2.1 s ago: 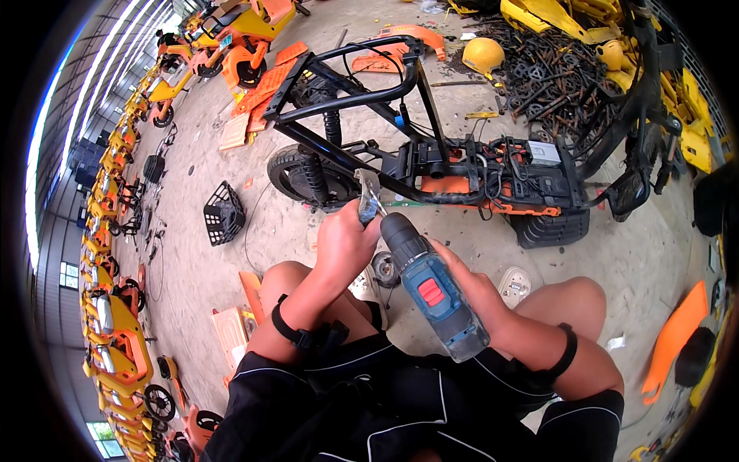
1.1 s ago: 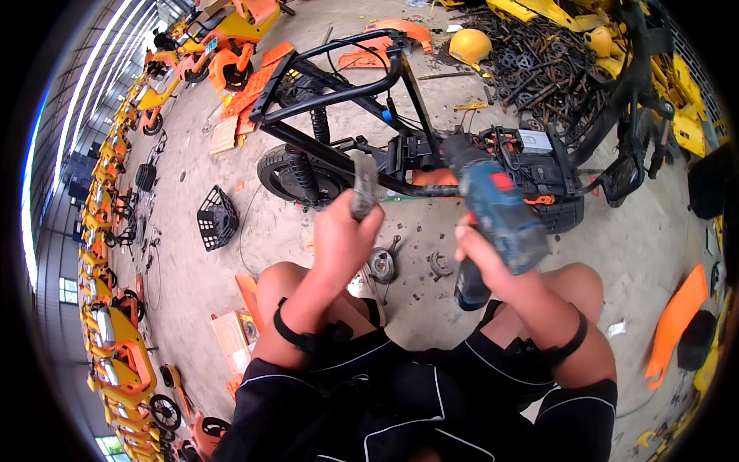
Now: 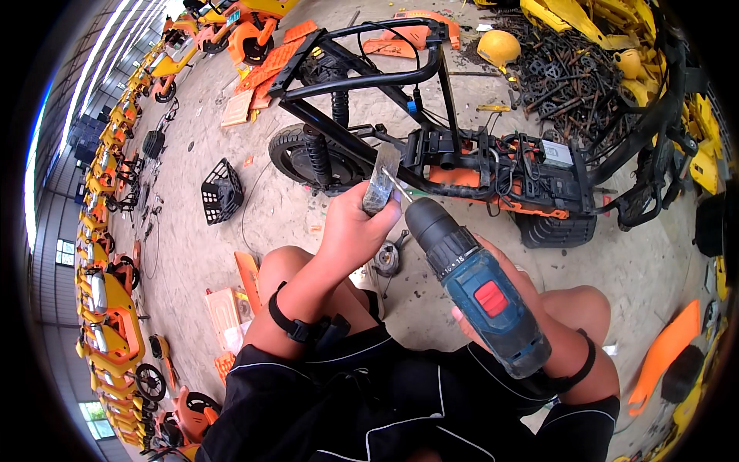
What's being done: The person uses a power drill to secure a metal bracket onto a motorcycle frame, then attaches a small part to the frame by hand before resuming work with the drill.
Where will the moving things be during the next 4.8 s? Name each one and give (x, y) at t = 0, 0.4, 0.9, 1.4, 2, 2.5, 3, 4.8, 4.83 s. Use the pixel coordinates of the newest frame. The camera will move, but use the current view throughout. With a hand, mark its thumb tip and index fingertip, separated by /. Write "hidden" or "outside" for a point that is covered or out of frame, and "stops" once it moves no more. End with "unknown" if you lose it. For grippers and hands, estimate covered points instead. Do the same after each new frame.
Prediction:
blue cordless power drill: (479, 289) (458, 295) (432, 294) (426, 293) (426, 293) (426, 292) (440, 281) (448, 285) (449, 285)
curved gray metal brake shoe: (381, 179) (387, 177) (388, 179) (386, 180) (386, 178) (389, 178) (402, 174) stops
left hand: (396, 199)/(392, 203) (401, 196)/(393, 201) (409, 194)/(397, 201) (407, 191)/(395, 207) (407, 192)/(396, 205) (409, 193)/(399, 203) (419, 192)/(408, 199) stops
right hand: (457, 311)/(464, 235) (456, 303)/(454, 233) (443, 312)/(447, 232) (441, 311)/(443, 233) (439, 309)/(441, 231) (441, 309)/(442, 230) (450, 292)/(447, 228) (451, 300)/(451, 233) (449, 303)/(451, 234)

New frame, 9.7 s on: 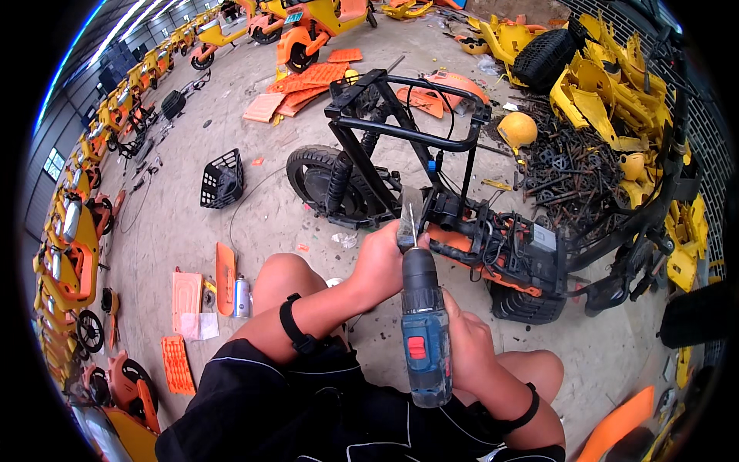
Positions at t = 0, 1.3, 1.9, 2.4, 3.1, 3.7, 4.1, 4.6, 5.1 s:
blue cordless power drill: (425, 330) (427, 331) (424, 332) (425, 334) (443, 320) (537, 276) (523, 291) (482, 304) (447, 333)
curved gray metal brake shoe: (409, 218) (407, 216) (404, 214) (405, 213) (390, 195) (413, 234) (441, 220) (427, 209) (410, 199)
left hand: (429, 238)/(413, 245) (426, 234)/(411, 241) (425, 234)/(412, 241) (425, 235)/(413, 239) (406, 216)/(397, 218) (399, 255)/(392, 245) (429, 238)/(441, 235) (416, 232)/(433, 227) (400, 218)/(423, 215)
right hand: (420, 351)/(437, 281) (426, 342)/(435, 286) (424, 345)/(430, 289) (425, 340)/(428, 294) (446, 310)/(443, 294) (501, 279)/(502, 281) (483, 304)/(497, 286) (444, 320)/(470, 277) (431, 336)/(442, 292)

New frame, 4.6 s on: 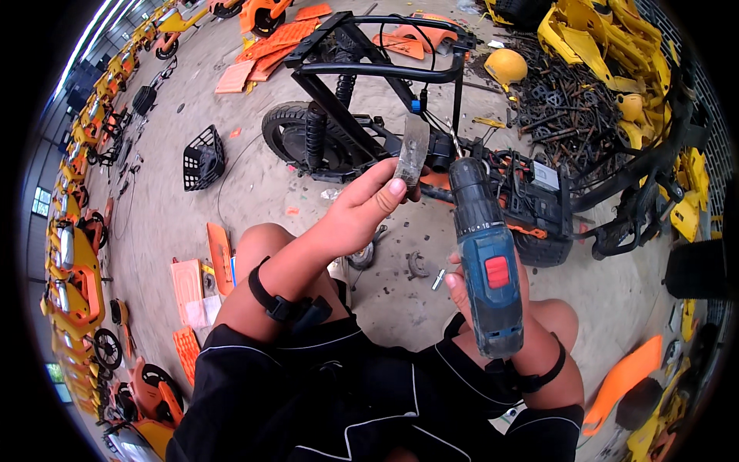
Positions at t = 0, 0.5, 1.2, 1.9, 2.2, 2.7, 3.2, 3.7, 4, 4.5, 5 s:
blue cordless power drill: (487, 256) (451, 292) (438, 302) (435, 299) stops
curved gray metal brake shoe: (412, 151) (390, 141) (385, 136) (376, 130) stops
left hand: (401, 179)/(422, 171) (380, 165)/(408, 158) (378, 155)/(404, 154) (382, 157)/(393, 149) (388, 161)/(388, 145) (392, 168)/(388, 146) (390, 167)/(390, 147) stops
right hand: (446, 278)/(471, 226) (433, 296)/(440, 245) (432, 313)/(443, 246) (427, 312)/(441, 244) stops

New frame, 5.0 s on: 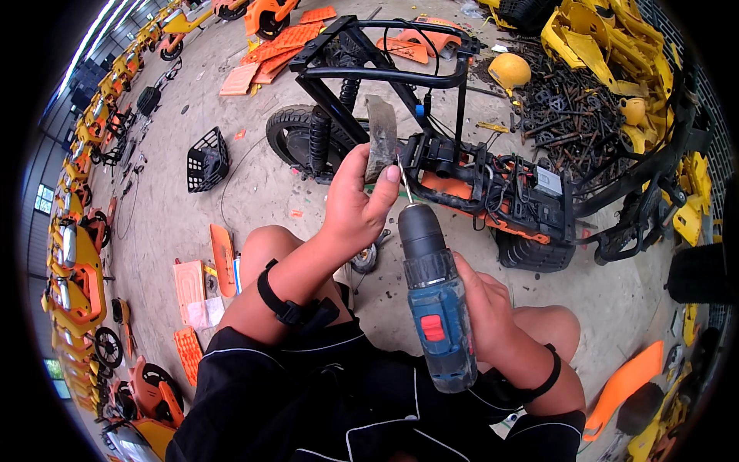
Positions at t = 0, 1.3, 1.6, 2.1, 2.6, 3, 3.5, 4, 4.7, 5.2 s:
blue cordless power drill: (436, 300) (439, 305) (442, 305) (448, 304) (480, 296) (509, 268) (511, 264) (501, 257) (493, 252) (493, 254)
curved gray metal brake shoe: (381, 135) (399, 144) (399, 144) (402, 147) (398, 159) (390, 169) (387, 176) (378, 176) stops
left hand: (394, 166)/(393, 150) (405, 181)/(406, 167) (400, 183)/(403, 166) (404, 186)/(404, 170) (397, 180)/(381, 169) (373, 194)/(364, 176) (368, 203)/(359, 186) (361, 202)/(351, 185) stops
right hand: (432, 315)/(449, 247) (432, 318)/(453, 248) (434, 323)/(449, 251) (437, 325)/(453, 250) (449, 316)/(456, 262) (473, 311)/(468, 274) (481, 307)/(475, 267) (479, 298)/(463, 243) (470, 291)/(452, 243) (467, 291)/(453, 242)

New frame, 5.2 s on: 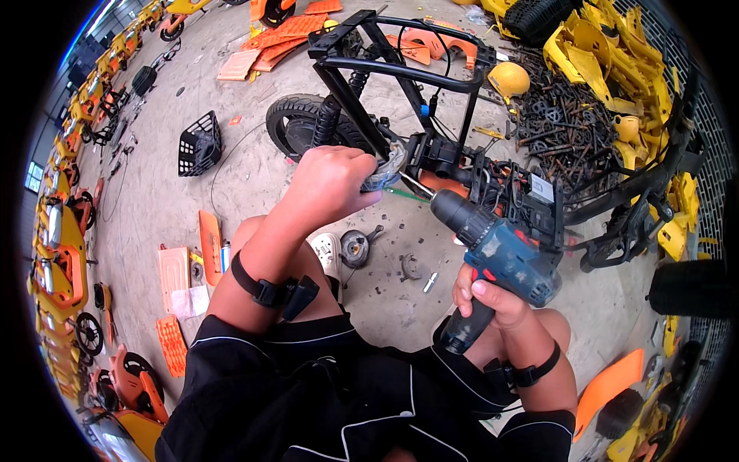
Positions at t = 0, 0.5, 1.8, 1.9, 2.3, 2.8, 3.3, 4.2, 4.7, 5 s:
curved gray metal brake shoe: (388, 169) (388, 169) (389, 170) (389, 170) (389, 172) (390, 175) (391, 179) (393, 184) stops
left hand: (370, 194)/(363, 175) (369, 193)/(363, 176) (367, 196)/(363, 175) (367, 196)/(363, 175) (365, 198)/(360, 177) (365, 200)/(361, 181) (365, 200)/(363, 185) (367, 198)/(363, 190) stops
right hand: (475, 286)/(460, 240) (475, 287)/(458, 241) (476, 287)/(468, 270) (476, 287)/(468, 268) (472, 287)/(466, 261) (469, 286)/(464, 264) (470, 284)/(465, 267) (469, 283)/(461, 270) (468, 282)/(462, 277) (468, 282)/(463, 277)

